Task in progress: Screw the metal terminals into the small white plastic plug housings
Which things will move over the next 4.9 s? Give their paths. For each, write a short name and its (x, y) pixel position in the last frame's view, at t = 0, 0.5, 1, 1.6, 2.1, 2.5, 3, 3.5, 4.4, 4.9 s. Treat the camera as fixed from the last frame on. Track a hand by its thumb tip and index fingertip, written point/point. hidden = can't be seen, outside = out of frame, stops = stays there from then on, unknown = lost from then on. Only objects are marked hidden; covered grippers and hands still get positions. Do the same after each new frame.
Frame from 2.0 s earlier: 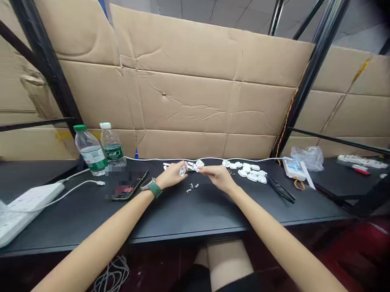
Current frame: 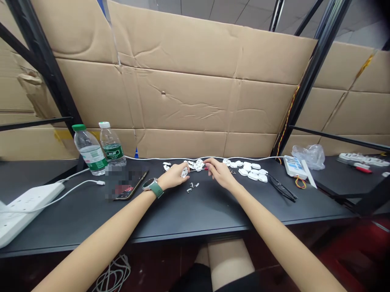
small red-handled screwdriver: (205, 168) (206, 166) (207, 166) (207, 166) (212, 164) (212, 164) (210, 173) (203, 180) (203, 178) (206, 177)
right hand: (207, 164)/(202, 164) (207, 166)/(205, 163) (208, 166)/(206, 163) (208, 166)/(206, 164) (213, 162)/(211, 162) (212, 164)/(212, 165) (206, 174)/(204, 170) (205, 179)/(195, 165) (204, 178)/(196, 169) (205, 175)/(195, 167)

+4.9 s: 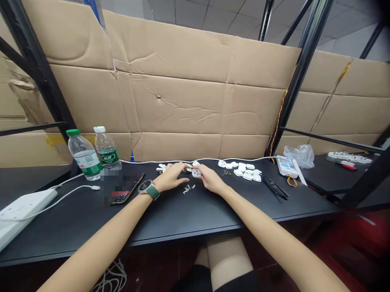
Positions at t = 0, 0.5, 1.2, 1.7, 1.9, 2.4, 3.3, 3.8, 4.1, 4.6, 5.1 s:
small red-handled screwdriver: (202, 178) (199, 177) (201, 168) (199, 170) stops
small white plastic plug housing: (196, 173) (187, 173) (181, 170) (181, 172) (181, 172) stops
left hand: (189, 180)/(191, 170) (192, 181)/(192, 170) (187, 175)/(186, 167) (186, 175)/(185, 170) (185, 176)/(186, 171) (185, 175)/(185, 171) (184, 175)/(185, 172) (182, 175)/(185, 173) stops
right hand: (201, 177)/(191, 170) (196, 176)/(192, 168) (202, 166)/(197, 165) (199, 169)/(196, 170) (199, 170)/(195, 170) (199, 169)/(195, 170) (199, 171)/(194, 172) (200, 169)/(203, 180) (200, 171)/(201, 178) (197, 173)/(196, 172) (201, 169)/(198, 166)

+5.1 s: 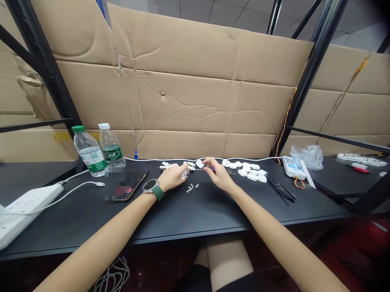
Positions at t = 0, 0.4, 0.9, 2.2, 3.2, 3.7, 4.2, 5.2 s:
right hand: (205, 168)/(202, 165) (206, 167)/(202, 165) (204, 169)/(202, 166) (206, 168)/(203, 168) (203, 170)/(202, 173) (204, 169)/(200, 167) (205, 170)/(202, 170) (209, 165)/(207, 164)

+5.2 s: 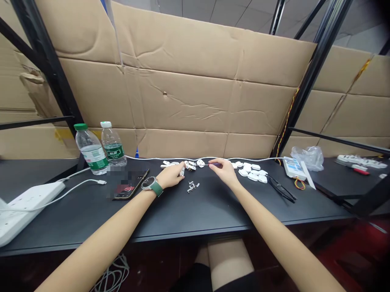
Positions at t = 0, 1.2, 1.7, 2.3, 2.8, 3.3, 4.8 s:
left hand: (183, 176)/(186, 169) (190, 176)/(192, 171) (187, 176)/(188, 170) (186, 173)/(188, 167) (185, 171)/(187, 158) (188, 169)/(189, 166) (189, 173)/(189, 167)
right hand: (210, 165)/(209, 164) (212, 163)/(210, 164) (211, 163)/(211, 164) (209, 164)/(209, 167) (209, 163)/(209, 167) (208, 164)/(208, 167) (207, 165)/(205, 172)

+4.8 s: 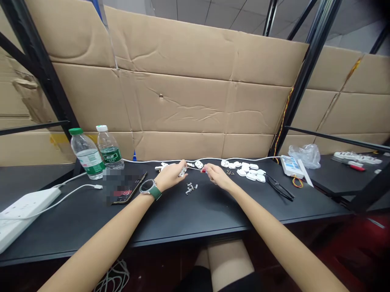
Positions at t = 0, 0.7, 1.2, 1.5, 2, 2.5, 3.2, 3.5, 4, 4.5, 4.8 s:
right hand: (205, 166)/(203, 174) (203, 170)/(203, 173) (202, 172)/(202, 174) (204, 171)/(200, 174) (203, 166)/(202, 173) (202, 170)/(203, 174) (204, 168)/(202, 165) (204, 169)/(201, 167) (205, 168)/(201, 165) (204, 167)/(201, 166) (207, 164)/(204, 165)

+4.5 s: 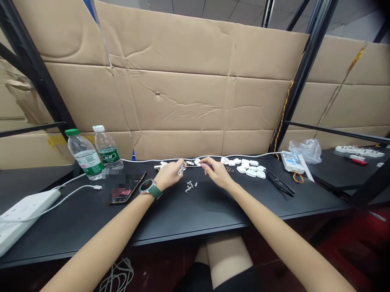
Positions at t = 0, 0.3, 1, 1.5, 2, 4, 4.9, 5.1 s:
right hand: (203, 165)/(199, 164) (206, 162)/(203, 163) (205, 163)/(202, 164) (204, 164)/(201, 165) (202, 167)/(199, 167) (203, 165)/(203, 169) (204, 169)/(200, 172) (204, 168)/(200, 171)

